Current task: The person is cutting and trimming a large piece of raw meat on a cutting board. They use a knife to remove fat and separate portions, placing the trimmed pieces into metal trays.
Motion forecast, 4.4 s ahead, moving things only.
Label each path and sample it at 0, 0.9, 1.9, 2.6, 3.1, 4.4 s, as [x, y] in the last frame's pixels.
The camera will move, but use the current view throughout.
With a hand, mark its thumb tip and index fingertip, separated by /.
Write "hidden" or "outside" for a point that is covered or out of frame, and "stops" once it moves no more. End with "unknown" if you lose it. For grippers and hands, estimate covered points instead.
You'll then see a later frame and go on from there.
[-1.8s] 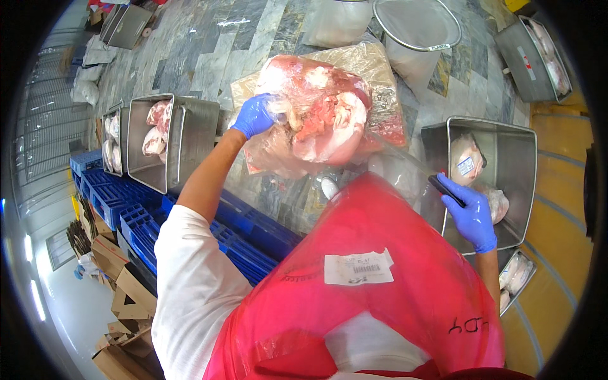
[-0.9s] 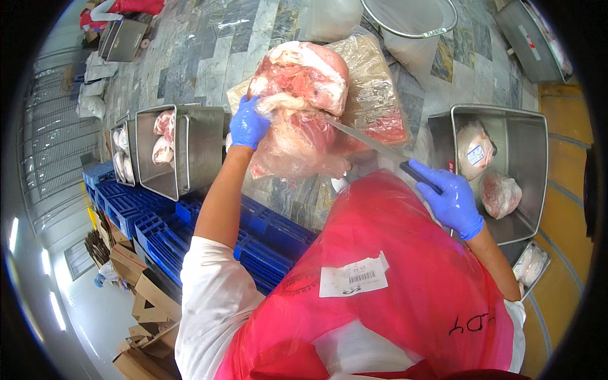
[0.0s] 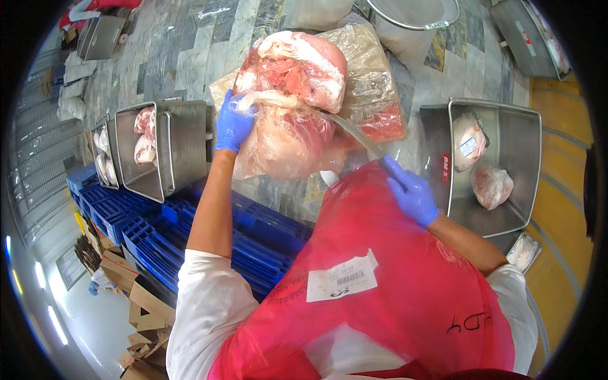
black-handled butcher knife: [366, 142] [372, 149] [363, 138] [352, 136] [352, 142] [345, 143]
left hand: [256, 106]/[254, 98] [250, 98]/[250, 89] [254, 99]/[230, 95] [245, 99]/[238, 88] [245, 97]/[231, 88] [266, 108]/[236, 83]
right hand: [390, 181]/[388, 157] [411, 176]/[401, 158] [389, 168]/[392, 152] [369, 149]/[375, 150] [369, 163]/[378, 164] [361, 184]/[370, 171]

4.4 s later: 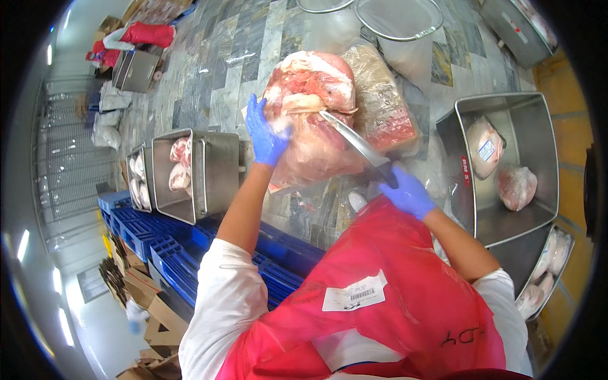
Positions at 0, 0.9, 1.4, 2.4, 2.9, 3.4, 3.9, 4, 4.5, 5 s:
black-handled butcher knife: [363, 148] [376, 111] [375, 151] [383, 122] [384, 133] [385, 140] [387, 138] [381, 134] [383, 146] [385, 137]
left hand: [290, 120]/[263, 98] [299, 124]/[292, 120] [298, 119]/[290, 115] [282, 110]/[263, 99] [289, 107]/[263, 98] [284, 107]/[261, 99] [290, 105]/[263, 97] [291, 105]/[263, 98] [286, 109]/[261, 107] [277, 108]/[259, 102]
right hand: [382, 184]/[390, 173] [402, 119]/[421, 128] [393, 170]/[401, 162] [418, 133]/[412, 121] [415, 153]/[408, 137] [409, 157]/[407, 141] [416, 160]/[416, 150] [406, 152]/[407, 146] [406, 180]/[404, 167] [417, 154]/[411, 142]

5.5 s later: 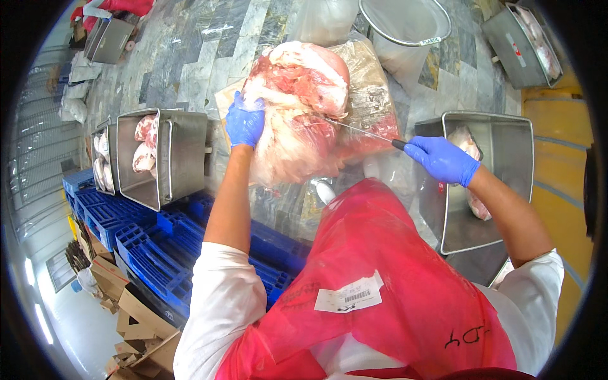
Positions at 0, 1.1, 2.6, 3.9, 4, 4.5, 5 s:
black-handled butcher knife: [372, 135] [354, 140] [373, 110] stops
clear plastic meat wrapper: [290, 147] [289, 150] [328, 180] [342, 173] [343, 183] [345, 44] hidden
left hand: [260, 101]/[239, 92] [267, 103]/[259, 84] [346, 165]/[335, 147] [330, 171]/[326, 137] [333, 170]/[332, 137] unknown
right hand: [408, 151]/[411, 153] [370, 158]/[377, 154] [332, 114]/[334, 117] [356, 148]/[356, 154] [348, 151]/[349, 154] [403, 128]/[399, 86] [449, 166]/[451, 156]

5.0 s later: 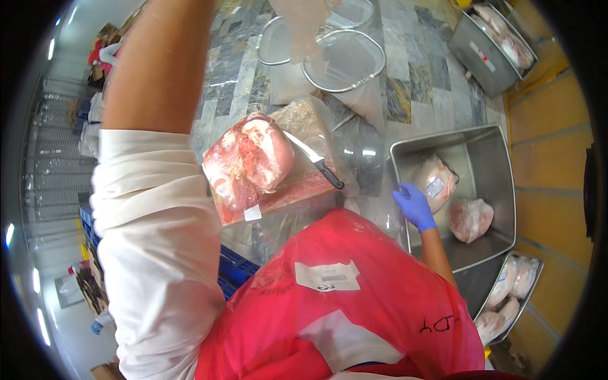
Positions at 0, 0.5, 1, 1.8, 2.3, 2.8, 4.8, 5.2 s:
large raw pork leg with open cut face: [249, 160] [249, 160] [249, 160] [257, 160] [269, 157] [282, 162] [153, 194] [153, 194]
right hand: [393, 194]/[398, 185] [383, 200]/[388, 192] [306, 175]/[302, 158] [265, 147]/[269, 143] [283, 200]/[278, 185] [313, 167]/[313, 170] [194, 251]/[198, 248] [271, 197]/[277, 187]

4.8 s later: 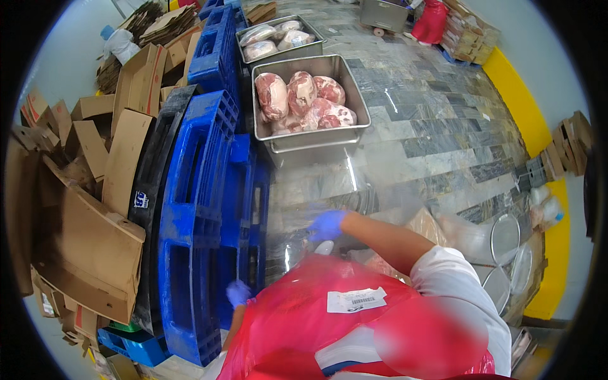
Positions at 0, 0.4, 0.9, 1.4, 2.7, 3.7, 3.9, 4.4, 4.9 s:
wrapped pork leg with blue label: [412, 367] [412, 367] [412, 367] [412, 367] [412, 367] [412, 367] [412, 367] [405, 361] [401, 360]
left hand: [243, 280]/[242, 286] [252, 273]/[248, 274] [350, 236]/[346, 229] [320, 248]/[314, 241] [378, 309]/[376, 301] [413, 359]/[416, 353] [420, 353]/[423, 348] [423, 348]/[421, 341] [420, 342]/[414, 343]
right hand: [313, 235]/[311, 230] [399, 293]/[403, 289] [332, 379]/[327, 378] [285, 372]/[280, 369] outside [393, 376]/[387, 374] [378, 369]/[374, 368] [380, 369]/[378, 363] [375, 371]/[374, 364]

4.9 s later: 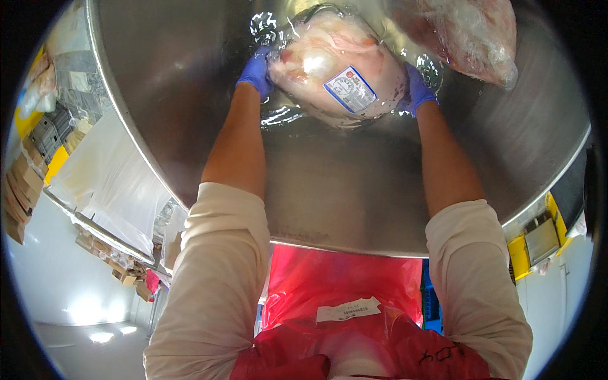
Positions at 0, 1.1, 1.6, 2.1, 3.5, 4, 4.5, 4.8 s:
wrapped pork leg with blue label: [337, 68] [337, 102] [380, 293] [253, 325] [236, 307] [233, 330] stops
small white paper label: [264, 301] [264, 301] [264, 301] [264, 301] [288, 275] [233, 324] [127, 197] hidden
left hand: [270, 47]/[286, 50] [250, 97]/[268, 98] [267, 271]/[285, 256] [252, 307]/[249, 302] [282, 286]/[287, 280] [243, 341]/[240, 332] [270, 327]/[269, 319] [258, 316]/[251, 316]
right hand: [408, 66]/[395, 72] [422, 80]/[398, 77] [547, 204]/[520, 178] [220, 336]/[215, 314] [229, 308]/[216, 307] [227, 332]/[224, 329] [120, 207]/[112, 193] [215, 301]/[212, 295]

